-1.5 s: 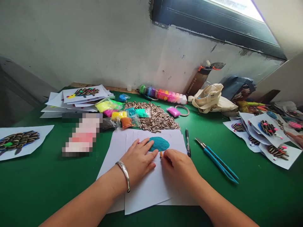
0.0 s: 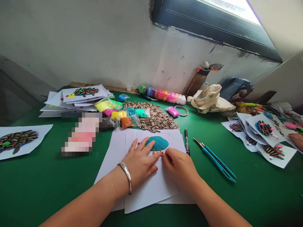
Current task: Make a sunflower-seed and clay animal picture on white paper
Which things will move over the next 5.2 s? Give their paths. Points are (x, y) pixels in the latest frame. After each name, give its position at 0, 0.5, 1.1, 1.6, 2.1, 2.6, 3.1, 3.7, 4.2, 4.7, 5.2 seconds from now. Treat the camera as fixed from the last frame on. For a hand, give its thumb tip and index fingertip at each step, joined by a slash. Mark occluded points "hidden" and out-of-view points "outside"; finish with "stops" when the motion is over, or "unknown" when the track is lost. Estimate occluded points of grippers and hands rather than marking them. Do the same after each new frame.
striped sunflower seed: (162, 154) (162, 155) (159, 156) (160, 156) (164, 153) (163, 154) (163, 155) (167, 148) (165, 150) (162, 150) (155, 154)
right hand: (165, 154)/(168, 161) (165, 156)/(168, 164) (162, 157)/(166, 166) (162, 156)/(165, 164) (166, 155)/(169, 163) (165, 155)/(168, 163) (165, 156)/(169, 164) (169, 150)/(171, 158) (166, 151)/(169, 159) (165, 153)/(167, 161) (159, 154)/(161, 162)

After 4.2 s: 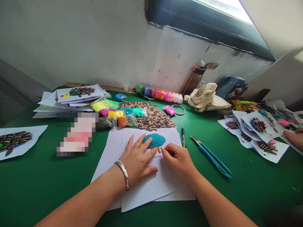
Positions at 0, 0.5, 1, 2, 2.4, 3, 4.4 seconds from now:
striped sunflower seed: (161, 149) (159, 149) (152, 153) (151, 159) (150, 161) (150, 156) (159, 155)
left hand: (157, 168)/(158, 149) (150, 161)/(154, 146) (145, 162)/(149, 153) (144, 162)/(149, 152) (144, 164)/(146, 158) (145, 163)/(145, 161) (147, 168)/(152, 154)
right hand: (163, 150)/(165, 157) (161, 151)/(164, 159) (156, 153)/(157, 160) (154, 154)/(156, 161) (155, 163)/(156, 171) (154, 156)/(154, 163) (161, 157)/(163, 166)

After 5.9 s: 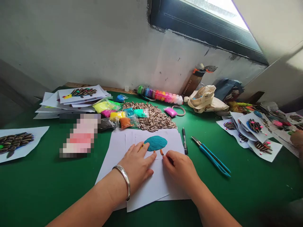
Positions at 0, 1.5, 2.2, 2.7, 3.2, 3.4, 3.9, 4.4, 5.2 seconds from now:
striped sunflower seed: (163, 155) (163, 154) (166, 151) (167, 150) (158, 156) (158, 156) (156, 158) (157, 158) (160, 153)
right hand: (166, 157)/(171, 166) (168, 156)/(162, 155) (170, 155)/(165, 153) (171, 154)/(168, 152) (163, 157)/(158, 157) (163, 157)/(158, 157) (159, 157)/(157, 160) (161, 158)/(156, 160) (165, 156)/(160, 156)

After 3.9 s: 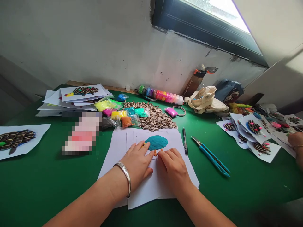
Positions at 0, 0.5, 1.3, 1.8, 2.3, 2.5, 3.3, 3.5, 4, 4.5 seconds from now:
left hand: (150, 168)/(154, 152) (151, 169)/(155, 152) (150, 167)/(153, 155) (149, 163)/(151, 159) (148, 161)/(151, 158) (148, 161)/(151, 157) (150, 166)/(155, 154) (150, 165)/(154, 154) (150, 166)/(154, 155) (149, 164)/(151, 155)
right hand: (160, 155)/(157, 159) (162, 157)/(157, 158) (166, 155)/(160, 155) (158, 159)/(159, 168) (156, 158)/(156, 166) (156, 158)/(157, 165) (160, 156)/(161, 164) (159, 157)/(160, 165) stops

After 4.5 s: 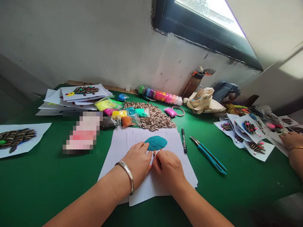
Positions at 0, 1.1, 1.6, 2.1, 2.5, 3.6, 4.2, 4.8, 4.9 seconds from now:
striped sunflower seed: (155, 155) (156, 155) (157, 154) (157, 154) (158, 154) (157, 157) (156, 157) (168, 150) (169, 149)
right hand: (159, 156)/(158, 163) (161, 157)/(161, 164) (161, 156)/(160, 162) (160, 155)/(160, 162) (162, 156)/(163, 163) (161, 158)/(162, 166) (160, 158)/(161, 166) (171, 152)/(173, 161) (172, 152)/(173, 160)

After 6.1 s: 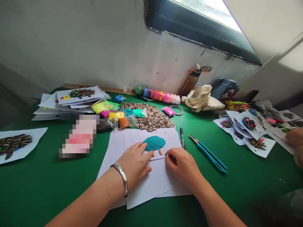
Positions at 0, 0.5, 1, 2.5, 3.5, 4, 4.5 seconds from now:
striped sunflower seed: (167, 155) hidden hidden (164, 150) (162, 149) (160, 149) (164, 146)
left hand: (148, 166)/(154, 153) (148, 167)/(154, 154) (148, 166)/(154, 154) (146, 159)/(150, 147) (146, 160)/(149, 148) (146, 160)/(150, 146) (148, 164)/(155, 150)
right hand: (169, 157)/(170, 160) (170, 154)/(165, 157) (172, 154)/(167, 156) (168, 153)/(165, 153) (165, 151)/(163, 153) (164, 150)/(160, 152) (167, 147)/(165, 148)

